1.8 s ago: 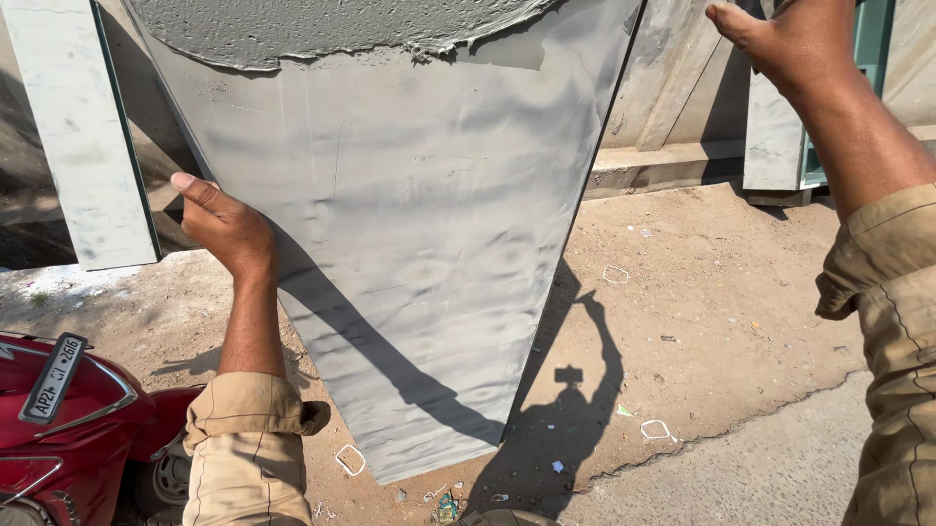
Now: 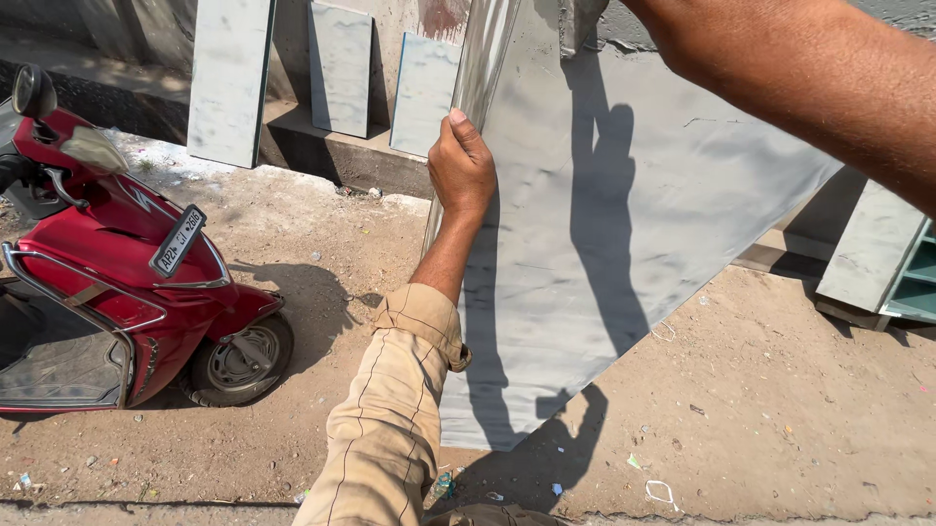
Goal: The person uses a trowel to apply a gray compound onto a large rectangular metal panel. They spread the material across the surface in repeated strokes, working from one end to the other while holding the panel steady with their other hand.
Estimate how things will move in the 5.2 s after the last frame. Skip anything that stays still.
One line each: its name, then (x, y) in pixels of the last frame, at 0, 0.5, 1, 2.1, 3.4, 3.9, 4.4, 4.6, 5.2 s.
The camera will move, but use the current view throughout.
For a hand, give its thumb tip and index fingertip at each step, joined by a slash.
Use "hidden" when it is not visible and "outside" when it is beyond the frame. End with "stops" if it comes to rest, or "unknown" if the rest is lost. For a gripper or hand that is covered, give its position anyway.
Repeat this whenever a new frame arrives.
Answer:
wide metal putty trowel: hidden (738, 35) (877, 80) (700, 202) hidden hidden hidden hidden hidden
left hand: (460, 112)/(470, 135) (464, 113)/(476, 137) (468, 115)/(472, 155) (470, 115)/(477, 152) (465, 109)/(473, 138) stops

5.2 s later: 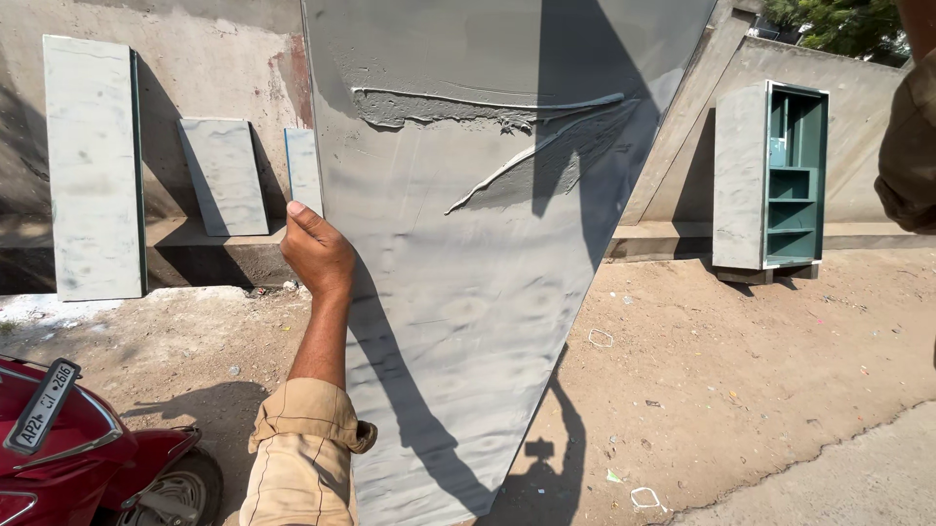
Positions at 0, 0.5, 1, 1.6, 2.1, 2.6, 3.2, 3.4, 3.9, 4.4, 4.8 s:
wide metal putty trowel: hidden hidden (647, 170) (696, 12) (704, 25) (712, 39) (505, 241) (523, 237) (460, 215) (392, 191) (605, 173)
left hand: (295, 202)/(321, 224) (298, 206)/(325, 232) (300, 206)/(323, 231) (299, 203)/(324, 226) (296, 202)/(319, 221) (302, 240)/(324, 256) (304, 269)/(330, 289) (306, 268)/(331, 287) (304, 264)/(325, 275) (302, 266)/(326, 281) (305, 265)/(330, 288)
right hand: (838, 60)/(846, 10) (891, 77)/(901, 43) (659, 227)/(673, 166) (709, 77)/(722, 19) unknown

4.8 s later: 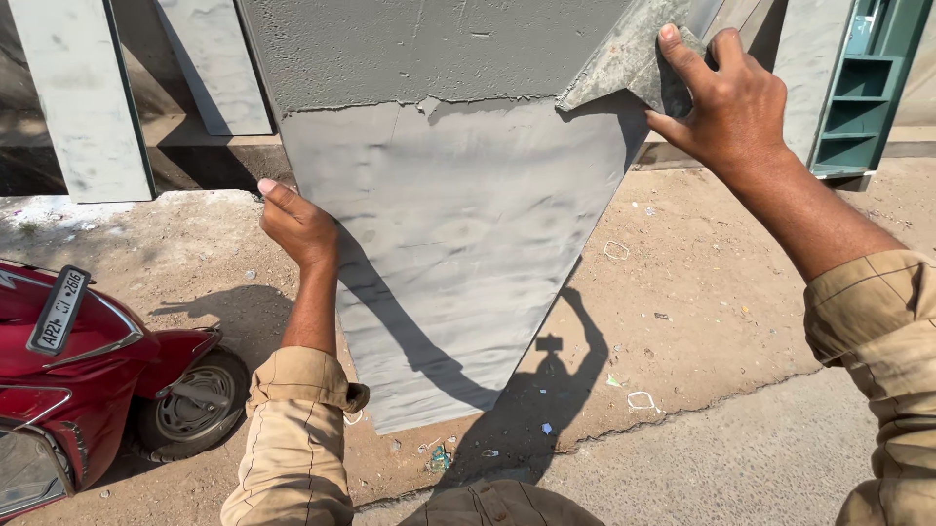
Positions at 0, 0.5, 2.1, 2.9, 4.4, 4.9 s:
wide metal putty trowel: (636, 61) (774, 19) (319, 59) (706, 59) (473, 249) (328, 175)
left hand: (266, 181)/(302, 206) (262, 183)/(294, 213) (265, 182)/(291, 192) (261, 185)/(293, 213) (277, 218)/(307, 239) (279, 215)/(304, 228)
right hand: (651, 117)/(666, 36) (806, 60)/(843, 10) (387, 93)/(389, 22) (728, 114)/(760, 37) (460, 298)/(496, 252) (393, 209)/(330, 149)

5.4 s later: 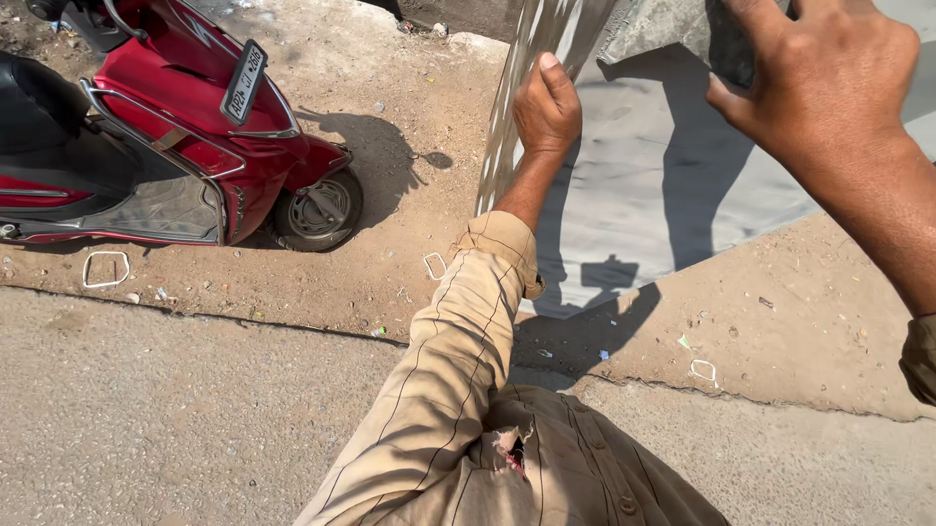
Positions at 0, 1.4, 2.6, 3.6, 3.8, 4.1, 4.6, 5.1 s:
wide metal putty trowel: (673, 26) outside outside outside outside outside (891, 212) (648, 98)
left hand: (550, 58)/(558, 77) (555, 50)/(558, 73) (552, 52)/(557, 74) (541, 59)/(544, 92) (540, 58)/(537, 93) (544, 59)/(550, 87) (566, 123)/(544, 135) (539, 156)/(526, 159)
right hand: (734, 80)/(749, 3) (880, 239)/outside (773, 46)/outside outside (898, 235)/outside (863, 216)/outside (909, 207)/(878, 211) (594, 71)/(662, 97)

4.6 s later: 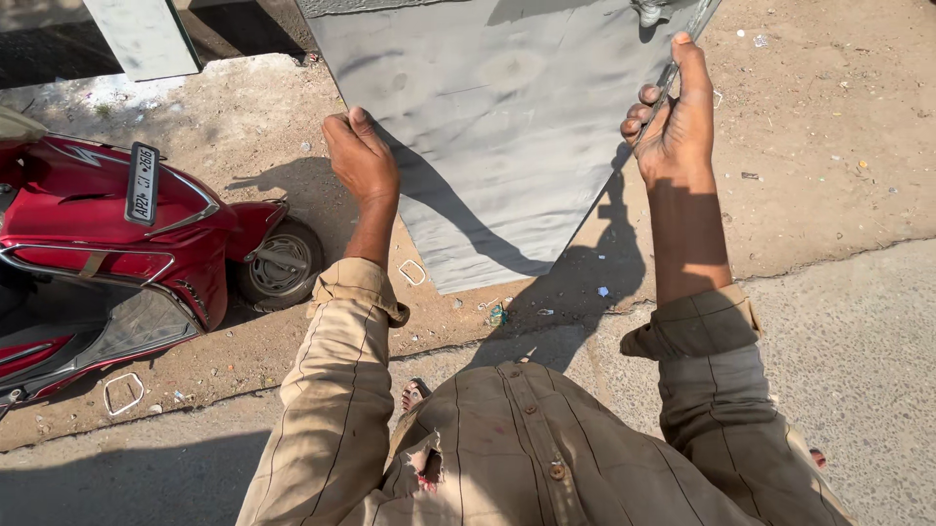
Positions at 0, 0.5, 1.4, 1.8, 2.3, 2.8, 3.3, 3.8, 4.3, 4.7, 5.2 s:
wide metal putty trowel: (676, 61) (384, 59) (560, 114) (698, 37) (462, 32) (359, 154) (482, 105) outside (730, 4) (738, 10) (402, 95)
left hand: (356, 110)/(354, 126) (370, 146)/(364, 152) (354, 193)/(348, 171) (370, 141)/(355, 136) (365, 154)/(359, 126) (383, 250)/(381, 239) (370, 201)/(361, 188) (387, 147)/(361, 153) (391, 146)/(365, 153) (389, 145)/(365, 150) (383, 145)/(364, 152)
right hand: (680, 51)/(672, 64) (308, 61)/(409, 50) (535, 116)/(533, 135) (718, 19)/(674, 50) (447, 57)/(452, 74) (350, 195)/(386, 177) (448, 156)/(501, 106) (688, 80)/outside unknown

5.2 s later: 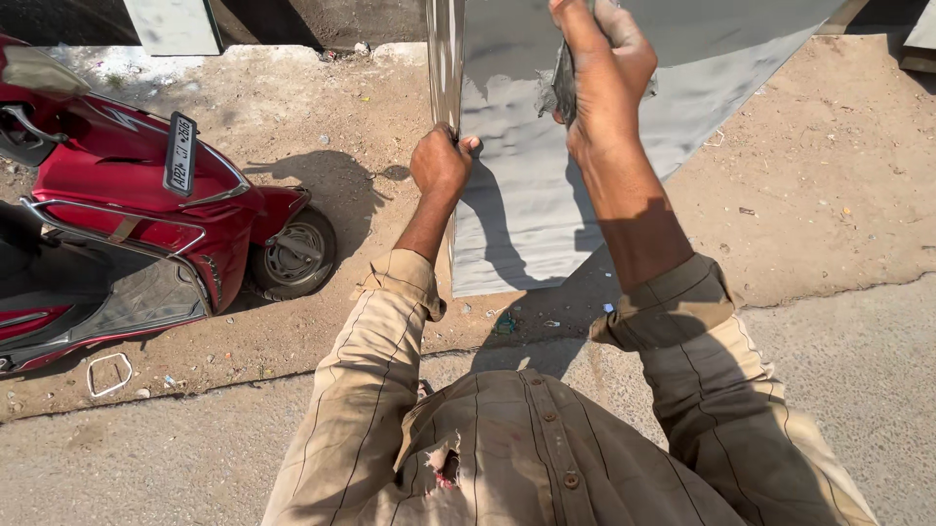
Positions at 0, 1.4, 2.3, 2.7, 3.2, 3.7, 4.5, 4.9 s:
wide metal putty trowel: (560, 85) (713, 131) (590, 108) (461, 111) (458, 182) (685, 163) (588, 89) (405, 132)
left hand: (471, 137)/(451, 142) (490, 165)/(449, 131) (474, 188)/(452, 146) (486, 270)/(480, 243) (457, 311)/(452, 313) (447, 211)/(440, 167) (461, 196)/(450, 151) (459, 225)/(454, 186)
right hand: (568, 3)/(570, 8) (720, 110)/(720, 121) (549, 111)/(584, 118) (404, 92)/(472, 119) (431, 185)/(468, 185) (695, 143)/(669, 156) (567, 121)/(562, 127) (414, 162)/(417, 169)

